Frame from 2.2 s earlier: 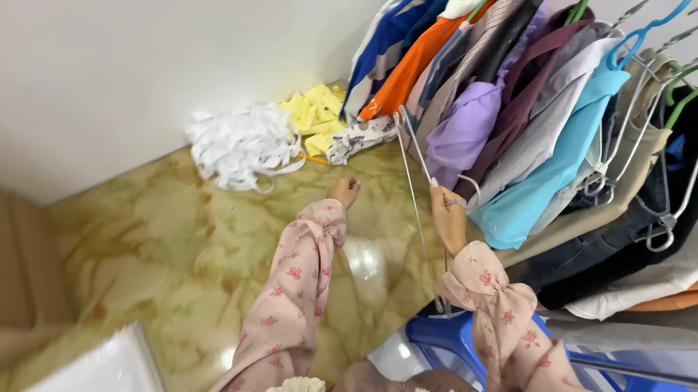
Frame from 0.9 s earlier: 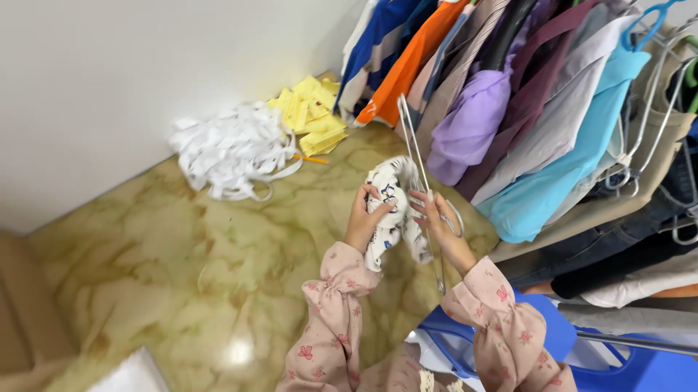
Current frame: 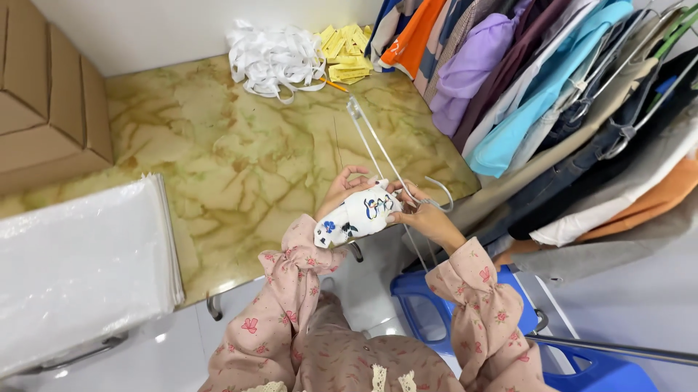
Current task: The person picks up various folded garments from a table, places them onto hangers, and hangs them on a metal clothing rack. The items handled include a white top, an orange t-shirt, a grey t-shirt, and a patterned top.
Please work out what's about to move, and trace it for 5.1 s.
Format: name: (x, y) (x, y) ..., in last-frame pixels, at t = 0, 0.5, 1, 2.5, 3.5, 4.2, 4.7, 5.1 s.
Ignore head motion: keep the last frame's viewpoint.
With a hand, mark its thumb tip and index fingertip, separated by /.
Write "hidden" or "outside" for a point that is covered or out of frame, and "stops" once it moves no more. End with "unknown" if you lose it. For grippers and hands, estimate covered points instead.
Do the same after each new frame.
white patterned top: (358, 216) (389, 198) (406, 211) (410, 259) (410, 251) (441, 231) (416, 240) (413, 218)
silver wire hanger: (395, 185) (451, 191) (442, 190) (470, 204) (435, 187) (503, 173) (487, 176) (475, 172)
left hand: (372, 185)/(367, 172) (354, 153)/(348, 143) (373, 148)/(371, 141) (413, 181)/(408, 184) (414, 202)/(420, 172) (426, 185)/(425, 190) (454, 162)/(442, 168) (401, 154)/(387, 169)
right hand: (379, 218)/(403, 207) (422, 217)/(450, 209) (431, 217)/(433, 198) (449, 231)/(484, 236) (458, 178)/(451, 204) (526, 173)/(510, 194) (434, 204)/(470, 200) (454, 199)/(472, 194)

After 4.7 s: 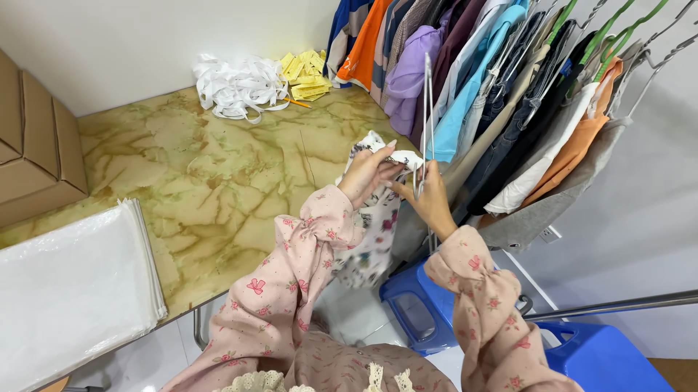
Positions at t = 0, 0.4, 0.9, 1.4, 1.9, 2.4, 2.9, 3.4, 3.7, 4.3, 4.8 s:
white patterned top: (373, 212) (370, 195) (347, 216) (334, 216) (348, 208) (348, 207) (352, 207) (352, 206) (355, 211) (377, 207) (415, 228)
silver wire hanger: (429, 152) (423, 155) (432, 145) (433, 141) (432, 145) (435, 141) (434, 141) (408, 152) (402, 178) (425, 183) (450, 183)
left hand: (396, 141)/(391, 151) (351, 141)/(342, 156) (355, 170)/(351, 153) (352, 156)/(351, 147) (353, 147)/(350, 138) (360, 148)/(357, 140) (363, 149)/(360, 139) (364, 144)/(362, 131) (303, 125)/(297, 119) (315, 153)/(308, 145) (360, 192)/(363, 172)
right hand: (388, 183)/(420, 177) (409, 181)/(423, 174) (453, 150)/(450, 176) (467, 139)/(449, 162) (464, 150)/(447, 170) (468, 146)/(448, 167) (463, 147)/(446, 167) (436, 157)/(419, 182) (407, 171)/(414, 192) (430, 176)/(442, 195) (458, 175)/(474, 193)

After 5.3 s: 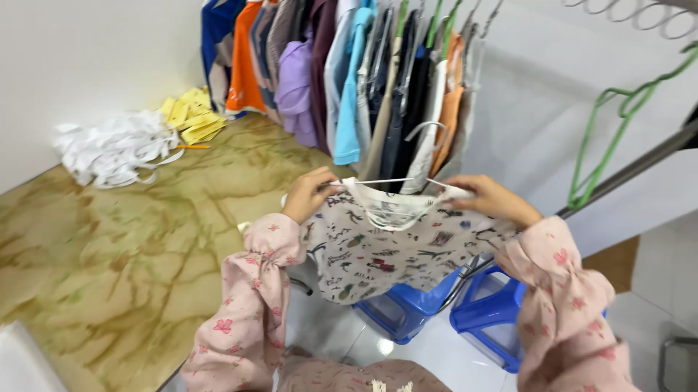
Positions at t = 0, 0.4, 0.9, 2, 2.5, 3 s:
white patterned top: (393, 242) (435, 255) (523, 305) (473, 145) (482, 118) (478, 147)
silver wire hanger: (406, 187) (449, 196) (506, 226) (501, 88) (504, 56) (499, 75)
left hand: (342, 188)/(339, 186) (378, 188)/(377, 187) (449, 195)/(464, 173) (459, 159)/(474, 143) (461, 159)/(473, 147) (445, 163)/(456, 150)
right hand: (451, 208)/(437, 187) (514, 238)/(503, 237) (572, 250)/(558, 262) (483, 143)/(499, 123) (489, 113)/(495, 94) (487, 136)/(492, 128)

